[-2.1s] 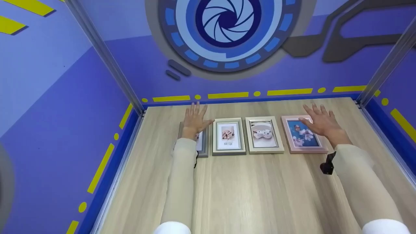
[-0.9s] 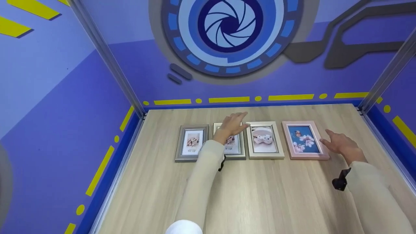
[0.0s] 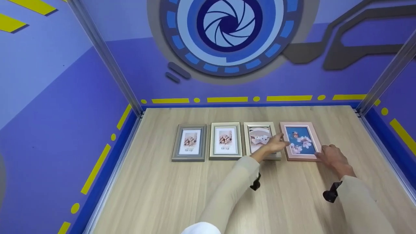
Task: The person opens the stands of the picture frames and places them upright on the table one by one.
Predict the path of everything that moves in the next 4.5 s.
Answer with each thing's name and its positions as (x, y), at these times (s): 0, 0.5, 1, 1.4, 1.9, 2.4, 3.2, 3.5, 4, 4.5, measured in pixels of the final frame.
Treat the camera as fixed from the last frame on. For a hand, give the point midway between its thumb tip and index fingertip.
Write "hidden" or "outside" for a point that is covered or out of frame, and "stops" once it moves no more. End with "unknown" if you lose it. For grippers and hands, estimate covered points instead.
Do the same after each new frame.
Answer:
pink picture frame with blue bird and blossom photo: (301, 141) (301, 140) (302, 141) (303, 141) (304, 142) (309, 137) (289, 128) (277, 126) (266, 127) (264, 126)
left hand: (288, 140) (300, 150) (301, 152) (295, 150) (299, 149) (297, 142) (277, 135) (266, 132) (256, 133) (260, 126)
right hand: (322, 154) (321, 152) (322, 152) (324, 150) (326, 151) (331, 147) (312, 135) (299, 132) (284, 133) (274, 136)

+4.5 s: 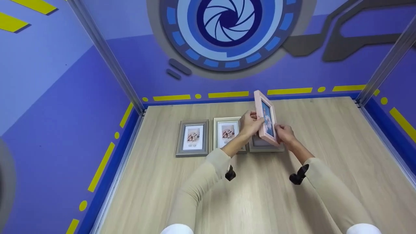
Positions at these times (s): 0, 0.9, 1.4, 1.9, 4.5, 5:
pink picture frame with blue bird and blossom photo: (266, 118) (268, 118) (271, 119) (271, 120) (275, 124) (275, 124)
left hand: (263, 119) (270, 119) (267, 118) (271, 128) (262, 134) (263, 136)

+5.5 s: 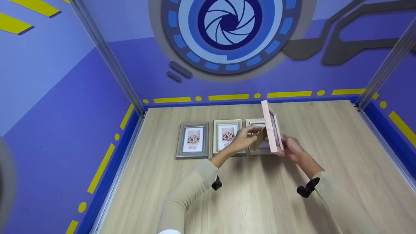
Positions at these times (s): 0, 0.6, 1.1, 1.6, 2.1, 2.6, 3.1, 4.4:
pink picture frame with blue bird and blossom photo: (273, 128) (271, 130) (275, 129) (285, 127) (296, 122) (306, 122) (311, 126) (312, 125)
left hand: (262, 135) (263, 136) (264, 135) (269, 130) (280, 125) (289, 127) (295, 130) (295, 132)
right hand: (280, 138) (285, 135) (292, 132) (302, 132) (314, 131) (325, 132) (330, 135) (332, 136)

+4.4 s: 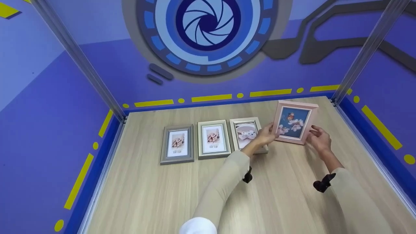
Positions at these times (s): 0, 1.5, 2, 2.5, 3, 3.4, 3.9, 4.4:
left hand: (278, 130) (243, 136) unknown
right hand: (312, 132) (270, 146) (266, 147) (267, 147) (270, 148) (270, 147) (269, 142) (262, 141)

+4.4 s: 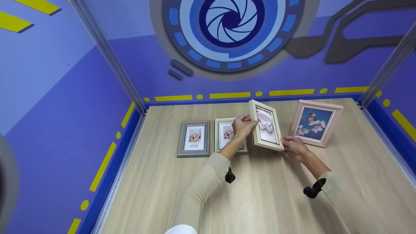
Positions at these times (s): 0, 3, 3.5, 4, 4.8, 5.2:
cream picture frame with white figurines photo: (266, 125) (277, 127) (274, 128) (274, 128) (272, 128) (269, 127)
left hand: (257, 121) (261, 135) (259, 137) (260, 136) (264, 132) (262, 133)

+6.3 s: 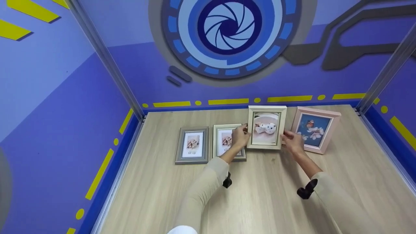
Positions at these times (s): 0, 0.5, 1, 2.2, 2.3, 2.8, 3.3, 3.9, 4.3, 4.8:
left hand: (252, 131) (254, 131) (254, 133) (254, 136) (255, 138) (241, 139) (225, 140) (221, 144) stops
right hand: (283, 134) (286, 134) (285, 133) (285, 136) (286, 137) (279, 149) (258, 154) (247, 154) stops

